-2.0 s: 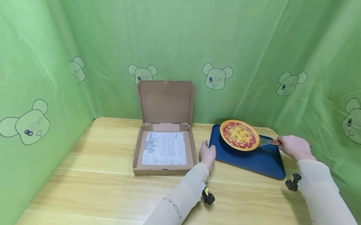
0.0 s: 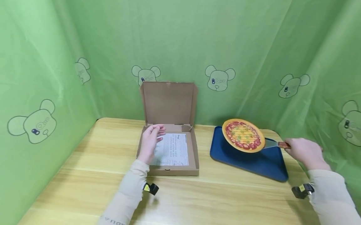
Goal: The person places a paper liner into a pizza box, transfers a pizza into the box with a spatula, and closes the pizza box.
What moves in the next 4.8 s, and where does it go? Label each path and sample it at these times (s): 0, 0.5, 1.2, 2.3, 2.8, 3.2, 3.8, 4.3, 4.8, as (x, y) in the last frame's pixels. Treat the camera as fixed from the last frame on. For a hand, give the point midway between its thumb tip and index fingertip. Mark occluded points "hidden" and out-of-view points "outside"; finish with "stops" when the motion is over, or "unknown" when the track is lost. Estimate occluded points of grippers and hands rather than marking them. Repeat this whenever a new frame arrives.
round pizza: (244, 136) (236, 133) (223, 134) (200, 134) (187, 136) (179, 138) (170, 144) (168, 145) (166, 146)
metal spatula with wooden handle: (269, 143) (261, 141) (247, 141) (223, 138) (209, 139) (201, 139) (192, 142) (190, 143) (188, 141)
left hand: (170, 126) (155, 124) (142, 132) (150, 143) stops
right hand: (293, 148) (285, 147) (271, 145) (246, 140) (232, 138) (223, 137) (214, 139) (211, 139) (209, 137)

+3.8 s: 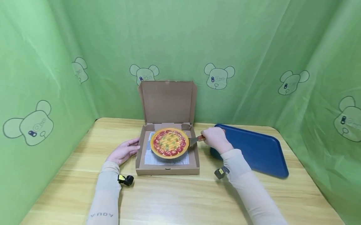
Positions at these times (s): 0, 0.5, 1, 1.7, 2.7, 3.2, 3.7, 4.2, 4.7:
metal spatula with wooden handle: (192, 141) (190, 142) (188, 140) (187, 137) (184, 133) (184, 132) (187, 136) (194, 138) (199, 137)
right hand: (214, 138) (211, 137) (209, 136) (204, 130) (203, 123) (202, 121) (209, 123) (215, 127) (221, 126)

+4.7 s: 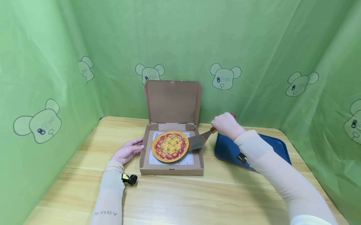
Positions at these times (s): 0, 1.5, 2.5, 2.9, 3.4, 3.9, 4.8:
metal spatula with wooden handle: (204, 137) (217, 136) (228, 144) (231, 145) (241, 146) (256, 147) (257, 150)
right hand: (226, 127) (241, 123) (255, 138) (258, 143) (269, 149) (284, 152) (284, 153)

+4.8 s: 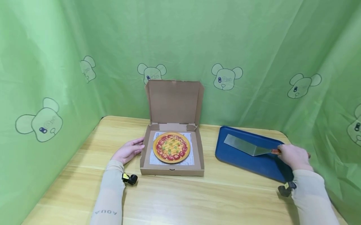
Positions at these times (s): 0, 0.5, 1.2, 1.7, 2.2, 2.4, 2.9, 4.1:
left hand: (154, 142) (153, 142) (153, 142) (154, 142) (149, 136) (147, 132) (147, 124) (155, 95)
right hand: (286, 155) (285, 155) (277, 151) (266, 150) (246, 143) (239, 138) (225, 124) (211, 93)

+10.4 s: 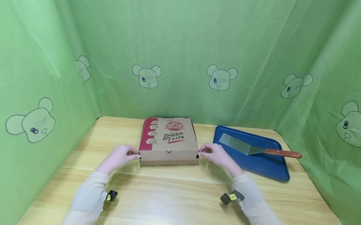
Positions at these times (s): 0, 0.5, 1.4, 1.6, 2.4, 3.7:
left hand: (149, 155) (151, 157) (151, 155) (151, 154) (148, 137) (151, 143)
right hand: (208, 152) (206, 157) (205, 155) (205, 155) (206, 140) (204, 145)

